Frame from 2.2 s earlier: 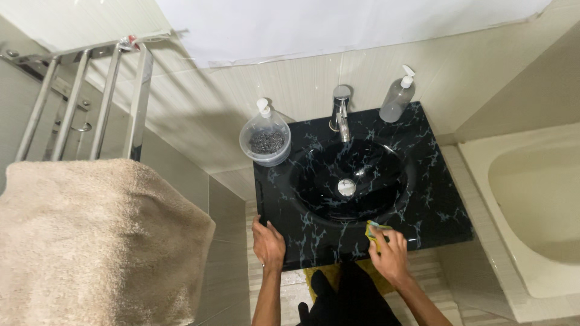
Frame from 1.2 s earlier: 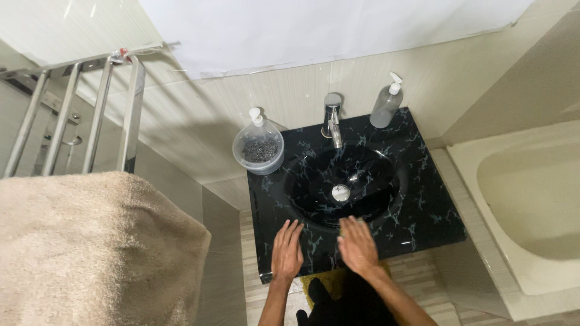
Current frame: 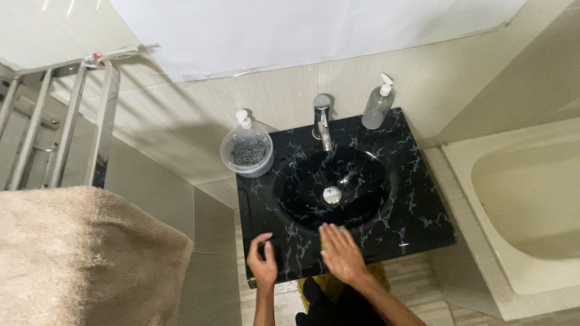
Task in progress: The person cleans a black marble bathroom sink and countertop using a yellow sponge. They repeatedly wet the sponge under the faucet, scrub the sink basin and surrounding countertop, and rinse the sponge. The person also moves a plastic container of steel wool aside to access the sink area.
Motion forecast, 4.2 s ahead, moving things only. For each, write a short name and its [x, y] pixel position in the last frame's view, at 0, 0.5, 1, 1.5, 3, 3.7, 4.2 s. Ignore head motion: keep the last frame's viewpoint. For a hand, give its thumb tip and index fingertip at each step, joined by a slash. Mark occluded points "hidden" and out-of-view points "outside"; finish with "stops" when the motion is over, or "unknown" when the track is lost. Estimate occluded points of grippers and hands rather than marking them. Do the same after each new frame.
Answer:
yellow and blue sponge: [334, 236] [365, 236] [409, 218] [414, 195] [414, 184] [415, 191] [411, 187]
left hand: [268, 242]/[266, 235] [342, 237]/[338, 226] [376, 224]/[359, 212] [392, 216]/[375, 199] [396, 210]/[381, 194] [391, 209]/[382, 195] [385, 206]/[381, 197]
right hand: [322, 250]/[323, 227] [357, 252]/[355, 229] [397, 231]/[399, 207] [399, 204]/[405, 181] [399, 191]/[407, 170] [406, 204]/[406, 182] [403, 200]/[401, 179]

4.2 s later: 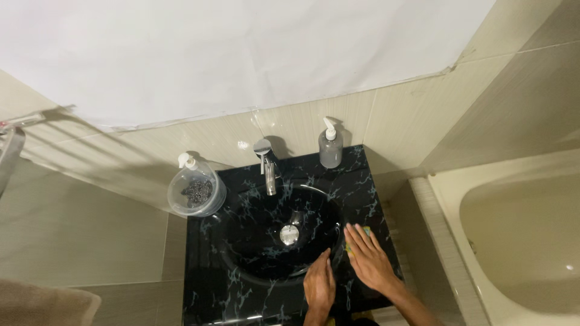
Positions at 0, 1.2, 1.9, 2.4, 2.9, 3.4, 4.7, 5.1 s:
yellow and blue sponge: [358, 239] [365, 269] [372, 242] [377, 248] [374, 253] [371, 257] [353, 209] [364, 246]
left hand: [327, 260]/[326, 248] [334, 263]/[330, 247] [330, 262]/[333, 254] [331, 262]/[330, 257] [332, 262]/[329, 258] [330, 263]/[329, 260] [336, 260]/[328, 245] [335, 259]/[326, 246]
right hand: [349, 253]/[347, 230] [356, 286]/[353, 263] [359, 252]/[362, 229] [366, 260]/[367, 237] [364, 264]/[362, 241] [361, 271]/[360, 247] [346, 220]/[344, 200] [361, 262]/[355, 240]

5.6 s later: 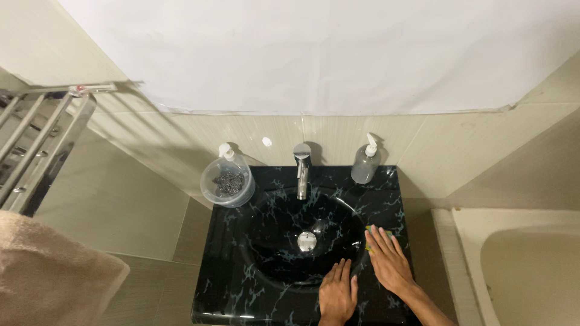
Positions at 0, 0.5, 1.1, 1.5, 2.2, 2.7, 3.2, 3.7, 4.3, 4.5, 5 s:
yellow and blue sponge: [378, 241] [386, 177] [391, 190] [397, 198] [372, 222] [367, 241] [323, 272] [329, 272] [342, 281] [354, 280] [342, 292]
left hand: [353, 275]/[345, 259] [353, 273]/[345, 259] [353, 274]/[346, 259] [351, 273]/[344, 260] [353, 273]/[347, 259] [348, 273]/[342, 252] [302, 290]/[296, 275] [299, 288]/[294, 273] [280, 281]/[283, 272] [274, 279]/[278, 269] [235, 276]/[245, 267]
right hand: [371, 253]/[369, 231] [379, 183]/[384, 166] [385, 197]/[393, 179] [393, 199]/[403, 189] [364, 235]/[363, 214] [357, 259]/[356, 242] [323, 283]/[319, 269] [329, 289]/[322, 273] [342, 299]/[336, 280] [342, 296]/[347, 276] [334, 304]/[340, 288]

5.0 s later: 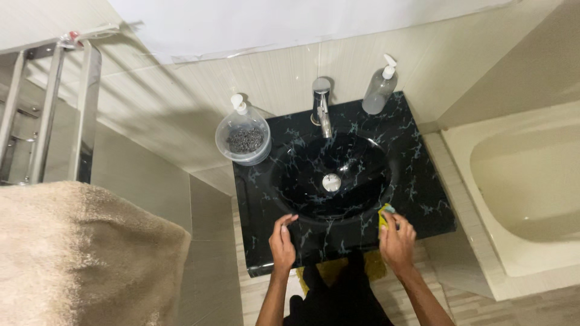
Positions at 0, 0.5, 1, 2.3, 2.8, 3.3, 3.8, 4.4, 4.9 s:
yellow and blue sponge: [386, 216] [323, 235] [309, 235] [306, 249] [363, 213] [382, 211] [334, 232] [380, 218] [390, 202]
left hand: [285, 226]/[290, 216] [272, 228]/[282, 219] [268, 224]/[277, 221] [291, 226]/[292, 227] [316, 236]/[310, 215] [316, 235]/[309, 215] [325, 224]/[326, 215] stops
right hand: [381, 228]/[383, 213] [321, 252]/[313, 231] [311, 257]/[299, 235] [308, 270]/[297, 251] [356, 210]/[360, 209] [375, 206]/[378, 209] [329, 240]/[333, 214] [384, 214]/[384, 201] [381, 207]/[384, 192]

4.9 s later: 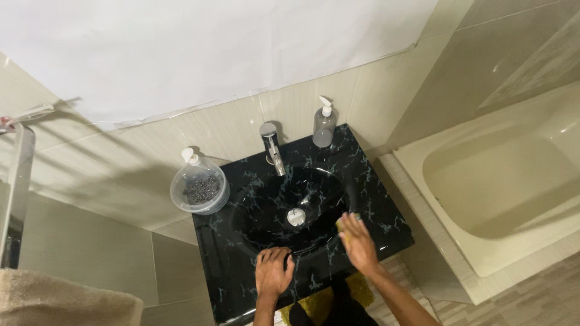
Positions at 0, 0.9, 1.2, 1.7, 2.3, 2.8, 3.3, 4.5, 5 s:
yellow and blue sponge: [347, 225] [392, 211] [381, 190] [366, 176] [351, 172] [293, 162] [370, 194] [365, 168] [387, 215]
left hand: [290, 257]/[288, 251] [343, 243]/[328, 229] [346, 239]/[328, 228] [343, 237]/[327, 231] [339, 241]/[326, 236] [333, 245]/[320, 241] [340, 243]/[323, 236] [340, 236]/[323, 232] [341, 234]/[326, 230]
right hand: [339, 232]/[340, 217] [379, 225]/[389, 200] [374, 197]/[386, 177] [361, 187]/[365, 165] [348, 186]/[345, 166] [301, 172]/[286, 157] [362, 208]/[365, 182] [351, 179]/[363, 155] [374, 233]/[383, 203]

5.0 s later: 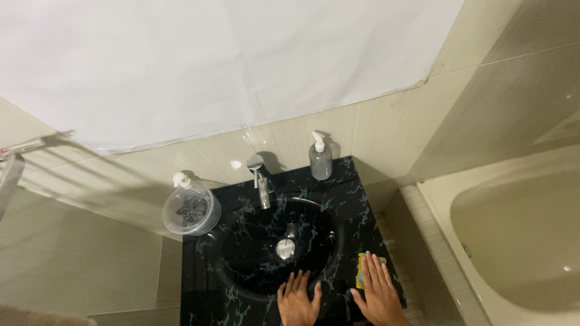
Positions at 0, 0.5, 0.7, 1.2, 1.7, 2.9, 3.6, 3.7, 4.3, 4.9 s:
yellow and blue sponge: [369, 271] [348, 230] [357, 252] [338, 268] [327, 257] [371, 245] [366, 247] [367, 248] [353, 263] [379, 248]
left hand: [317, 282]/[305, 273] [315, 282]/[303, 273] [317, 281]/[304, 273] [306, 280]/[302, 271] [307, 281]/[305, 272] [333, 294]/[308, 274] [309, 263]/[304, 264] [282, 271]/[277, 273] [312, 279]/[303, 270] [308, 278]/[304, 273]
right hand: [351, 288]/[366, 257] [335, 242]/[342, 215] [347, 265]/[349, 242] [338, 285]/[332, 264] [321, 272]/[318, 256] [364, 259]/[366, 240] [370, 261]/[364, 246] [369, 261]/[365, 246] [352, 282]/[347, 259] [373, 263]/[375, 242]

